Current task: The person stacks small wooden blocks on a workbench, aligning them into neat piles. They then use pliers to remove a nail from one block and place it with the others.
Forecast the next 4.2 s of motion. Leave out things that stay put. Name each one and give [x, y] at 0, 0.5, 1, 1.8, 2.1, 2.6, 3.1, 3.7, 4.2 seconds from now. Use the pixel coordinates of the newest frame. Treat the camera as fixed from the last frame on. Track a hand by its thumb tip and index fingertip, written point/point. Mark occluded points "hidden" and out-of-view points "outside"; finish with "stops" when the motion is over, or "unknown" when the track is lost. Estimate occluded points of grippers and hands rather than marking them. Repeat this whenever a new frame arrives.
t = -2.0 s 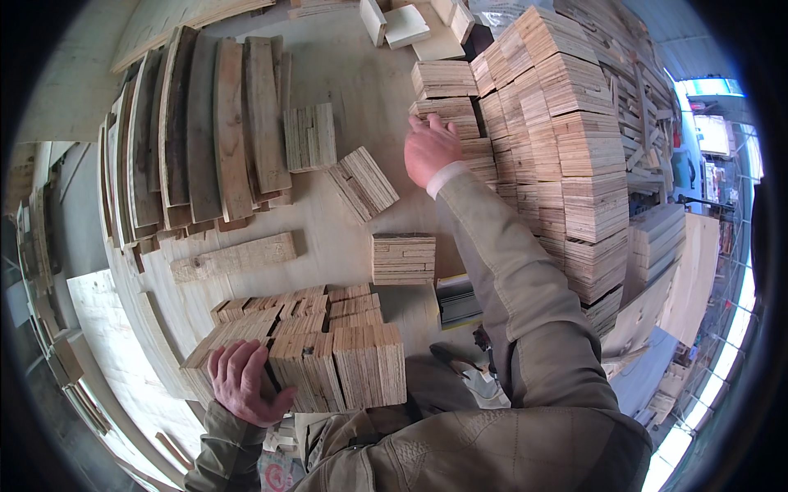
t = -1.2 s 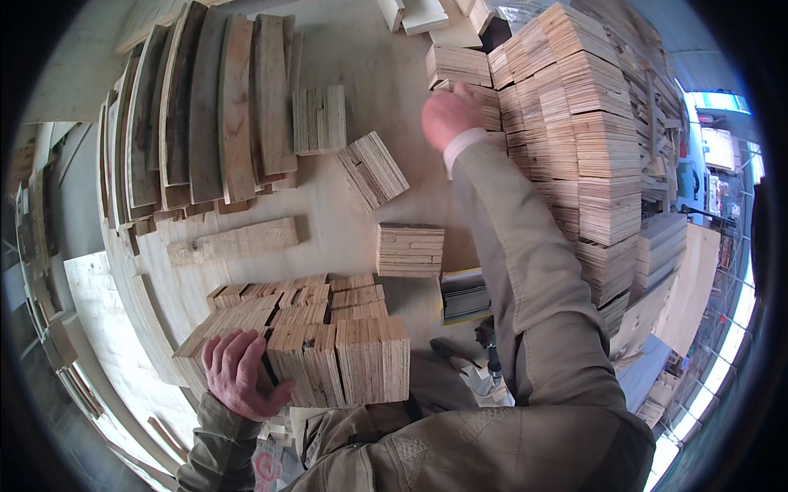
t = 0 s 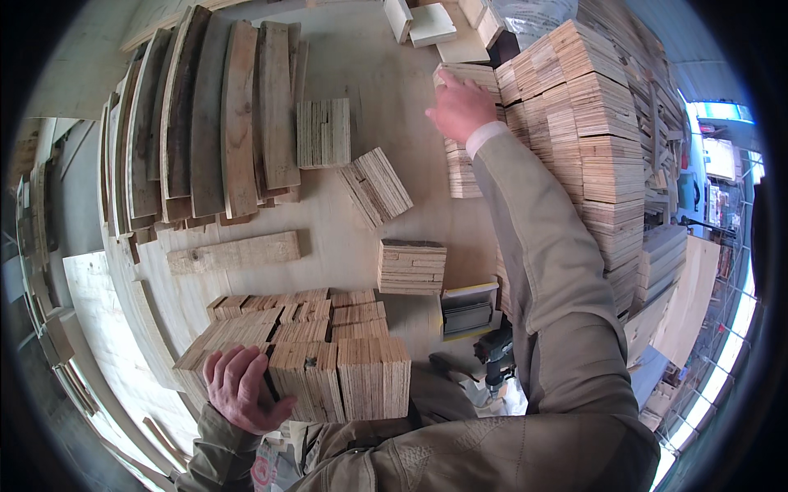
plywood block with a black face: [324, 133] [324, 133] [323, 132] [370, 75] [453, 61] [460, 78] [459, 77] [475, 76] [475, 76]
plywood block with a dark streak: [377, 187] [377, 187] [377, 187] [377, 187] [377, 187] [377, 187] [377, 187] [377, 187] [376, 162]
right hand: [430, 114]/[444, 98] [332, 140]/[358, 96] [312, 143]/[350, 95] [372, 84]/[392, 14] [466, 71]/[438, 23] [482, 83]/[452, 45] [481, 81]/[455, 41] [362, 183]/[402, 123] [382, 192]/[404, 128]

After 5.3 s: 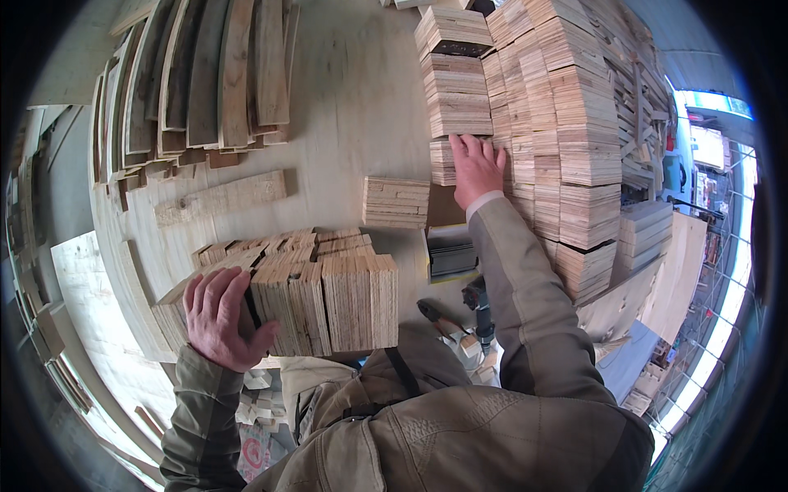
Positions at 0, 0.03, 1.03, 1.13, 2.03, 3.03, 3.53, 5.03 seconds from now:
layered plywood block: [359, 303] [359, 303] [359, 303] [359, 303] [359, 303] [304, 298] [304, 299] [471, 73]
left hand: [274, 323]/[243, 272] [274, 323]/[243, 273] [275, 322]/[244, 272] [274, 322]/[245, 272] [274, 320]/[247, 273] [229, 329]/[190, 298] [222, 300]/[195, 272] [224, 318]/[196, 285]
right hand: [469, 174]/[456, 135] [467, 172]/[456, 135] [456, 177]/[435, 157] [456, 176]/[435, 155] [442, 169]/[439, 162] [334, 334]/[293, 275] [335, 327]/[296, 274] [448, 88]/[493, 72]

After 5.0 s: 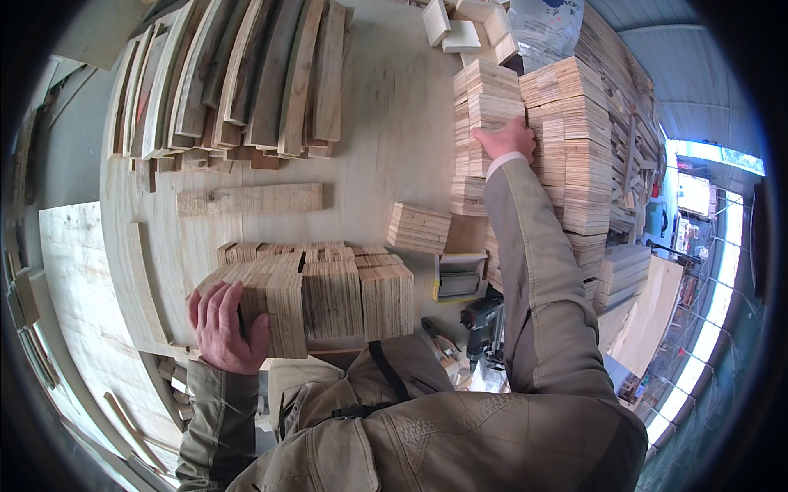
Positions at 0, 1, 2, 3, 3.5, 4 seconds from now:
layered plywood block: [496, 123] [491, 156] stops
layered plywood block: [268, 310] [268, 310] [262, 319] [248, 309] [264, 234] [515, 93]
left hand: [259, 318]/[235, 283] [264, 306]/[241, 275] [217, 317]/[211, 294] [204, 318]/[202, 294] [192, 326]/[174, 296] [274, 314]/[255, 290]
right hand: [475, 134]/[514, 125] [357, 321]/[358, 251] [273, 340]/[233, 287] [252, 339]/[217, 291] [281, 289]/[314, 188] [499, 92]/[539, 80]

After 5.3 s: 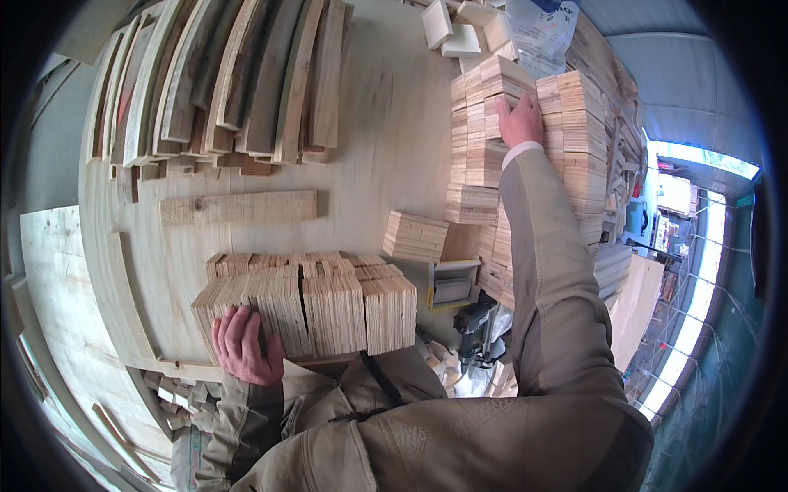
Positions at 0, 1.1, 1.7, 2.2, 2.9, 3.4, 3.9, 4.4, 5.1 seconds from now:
layered plywood block: [507, 92] [511, 110] [511, 119] stops
pale plywood block: [389, 314] [389, 314] [389, 314] [389, 314] [390, 314] [408, 316] [475, 253] [471, 239] [470, 240]
left hand: [271, 336]/[252, 313] [269, 332]/[251, 309] [271, 326]/[253, 304] [268, 323]/[250, 302] [221, 321]/[189, 302] [197, 301]/[177, 288] [193, 302]/[172, 290] [190, 303]/[170, 291] [184, 301]/[168, 290]
right hand: [496, 96]/[525, 92] [485, 137]/[520, 110] [414, 280]/[438, 245] [371, 334]/[412, 273] [386, 310]/[400, 274] [414, 312]/[410, 288] [481, 255]/[472, 254] [473, 246]/[469, 246] [427, 291]/[439, 279]

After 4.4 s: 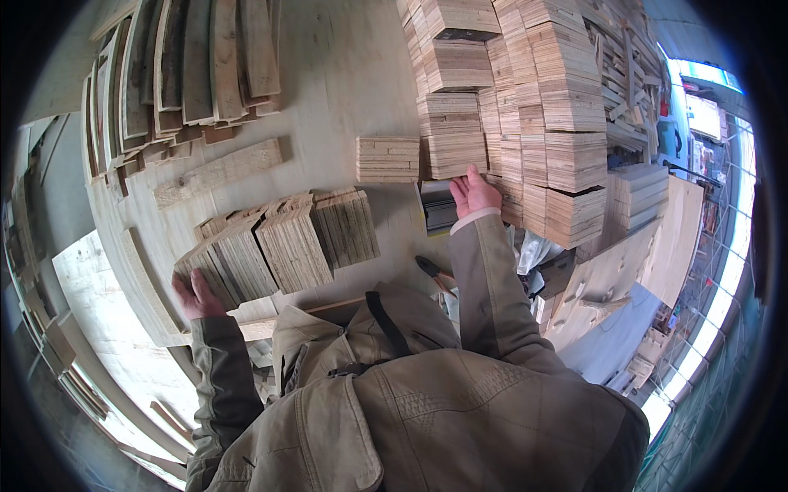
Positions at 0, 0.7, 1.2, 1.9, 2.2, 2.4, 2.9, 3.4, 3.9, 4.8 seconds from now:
left hand: [191, 270]/[177, 266] [185, 270]/[175, 265] [184, 267]/[173, 264] [204, 263]/[192, 255] [205, 266]/[195, 252] [207, 268]/[199, 253] [207, 267]/[199, 254] [203, 265]/[196, 253] stops
right hand: [468, 164]/[467, 165] [429, 221]/[440, 206] [428, 235]/[437, 221] [331, 250]/[335, 177] [301, 291]/[247, 245] [294, 266]/[246, 240] [284, 269]/[240, 243] [289, 279]/[237, 244] [283, 276]/[234, 244] [287, 283]/[247, 216]

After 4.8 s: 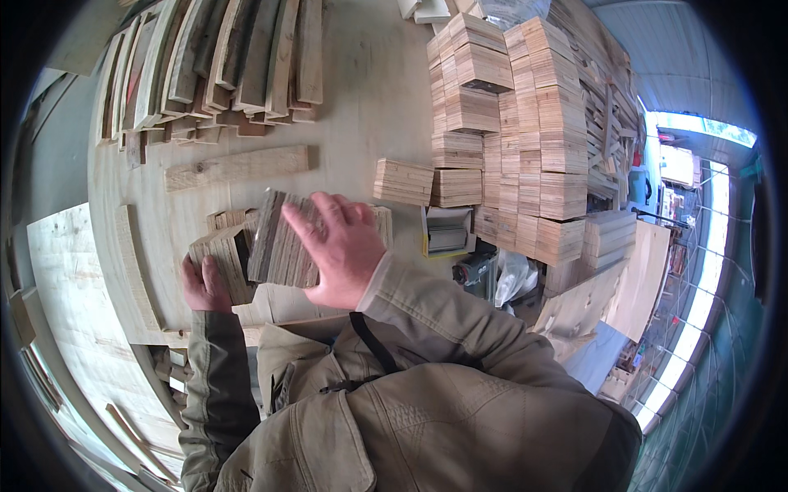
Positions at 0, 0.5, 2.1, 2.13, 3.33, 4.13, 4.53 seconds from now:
plywood block with a dark stripe: [288, 239] [392, 210] [473, 155] stops
right hand: [308, 281]/[289, 205] [396, 253]/[426, 177] [452, 171]/[497, 147] [451, 172]/[497, 147] [453, 191]/[478, 165] [450, 230]/[463, 224] [460, 220]/[468, 218]

